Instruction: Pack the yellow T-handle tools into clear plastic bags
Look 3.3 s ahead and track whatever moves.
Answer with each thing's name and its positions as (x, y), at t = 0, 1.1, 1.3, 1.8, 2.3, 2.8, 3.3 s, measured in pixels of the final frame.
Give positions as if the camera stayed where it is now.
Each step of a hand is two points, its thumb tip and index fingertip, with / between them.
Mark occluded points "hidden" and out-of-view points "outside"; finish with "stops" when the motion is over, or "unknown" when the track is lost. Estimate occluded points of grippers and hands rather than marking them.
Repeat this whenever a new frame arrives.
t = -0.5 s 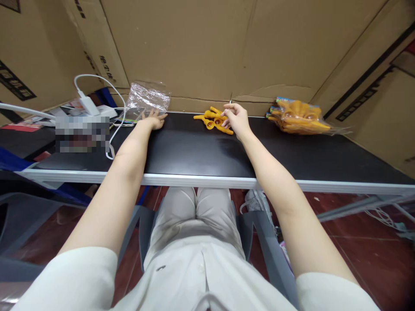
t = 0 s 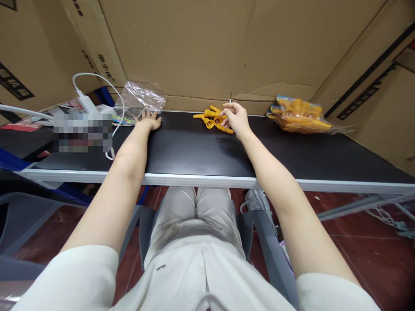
clear plastic bag with colorful header: (301, 109) (301, 109) (301, 109) (305, 112) (292, 105) (223, 103) (207, 101)
bunch of yellow T-handle tools: (300, 108) (300, 108) (300, 108) (300, 110) (288, 105) (217, 105) (204, 101)
left hand: (161, 118)/(155, 111) (162, 126)/(159, 120) (160, 127)/(155, 123) (163, 123)/(158, 119) (169, 116)/(166, 111) (205, 119)/(198, 96) (192, 107)/(195, 99)
right hand: (221, 108)/(222, 106) (277, 110)/(274, 108) (274, 111)/(267, 109) (289, 112)/(273, 113) (269, 88)/(254, 98) (235, 84)/(225, 108) (219, 97)/(214, 102)

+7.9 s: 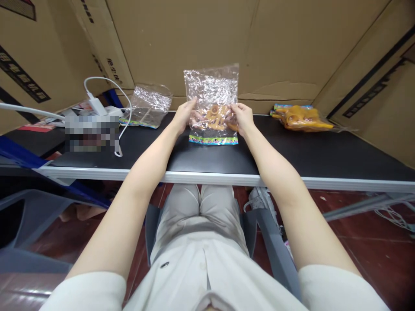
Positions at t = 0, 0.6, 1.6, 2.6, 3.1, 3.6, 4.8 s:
clear plastic bag with colorful header: (212, 104) (223, 98) (223, 92) (157, 91) (156, 96) (152, 92) (145, 92)
left hand: (200, 93)/(201, 103) (205, 100)/(197, 111) (202, 102)/(198, 108) (166, 117)/(171, 111) (168, 123)/(167, 120) (162, 123)/(152, 117) (161, 125)/(160, 119)
right hand: (226, 96)/(228, 107) (236, 87)/(232, 98) unknown

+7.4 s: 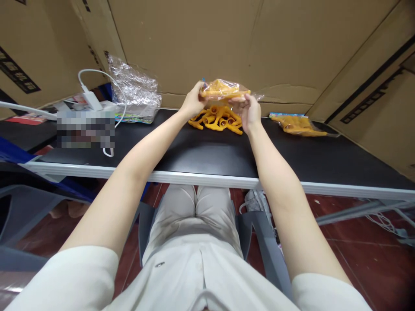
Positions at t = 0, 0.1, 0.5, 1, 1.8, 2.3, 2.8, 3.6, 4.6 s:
clear plastic bag with colorful header: (227, 91) (221, 91) (223, 100) (226, 100) (233, 90) (242, 47) (217, 70) (215, 111) (204, 112)
bunch of yellow T-handle tools: (224, 91) (223, 92) (222, 106) (226, 105) (232, 105) (228, 113) (228, 113) hidden hidden
left hand: (212, 100)/(212, 87) (209, 101)/(212, 90) (210, 102)/(215, 99) (212, 103)/(215, 95) (215, 104)/(222, 69) (218, 82)/(230, 21) (212, 110)/(225, 75) (195, 95)/(196, 104) (186, 93)/(181, 102)
right hand: (245, 84)/(228, 98) (237, 91)/(227, 96) (221, 106)/(223, 98) (237, 92)/(235, 92) (243, 85)/(242, 79) (264, 86)/(275, 61) (273, 76)/(245, 94) (230, 101)/(232, 106) (223, 104)/(228, 110)

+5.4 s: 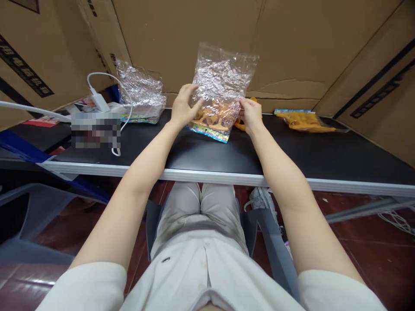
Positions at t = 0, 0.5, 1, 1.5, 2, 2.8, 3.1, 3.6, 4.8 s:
clear plastic bag with colorful header: (220, 92) (241, 79) (243, 62) (165, 69) (154, 84) (138, 90) stops
left hand: (206, 100)/(200, 88) (225, 126)/(232, 106) (209, 109)/(218, 97) (172, 103)/(171, 99) (169, 109)/(157, 109) (162, 113)/(149, 107) (169, 125)/(167, 109) (170, 122)/(170, 113) (209, 129)/(214, 131)
right hand: (234, 91)/(235, 101) (255, 79)/(245, 88) (253, 79)/(243, 88) (239, 86)/(235, 94) (237, 91)/(232, 96) (233, 95)/(230, 100) (233, 95)/(229, 100) (231, 104)/(231, 107) (297, 124)/(291, 114)

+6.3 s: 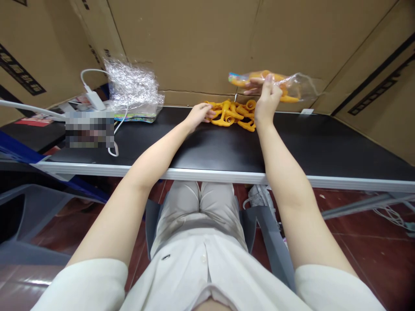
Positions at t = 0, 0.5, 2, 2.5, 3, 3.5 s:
clear plastic bag with colorful header: (272, 87) (231, 92) (216, 99) (222, 90) (224, 91) (222, 81)
bunch of yellow T-handle tools: (267, 86) (224, 92) (216, 100) (222, 91) (224, 94) (223, 90)
left hand: (212, 105)/(216, 107) (193, 93)/(211, 103) (202, 88)/(210, 100) (209, 86)/(212, 92) (211, 86)/(218, 93) (217, 69)/(218, 70)
right hand: (275, 64)/(248, 81) (271, 57)/(229, 89) (223, 95)/(229, 89) (224, 93)/(236, 73) (237, 95)/(239, 86) (241, 65)/(246, 48)

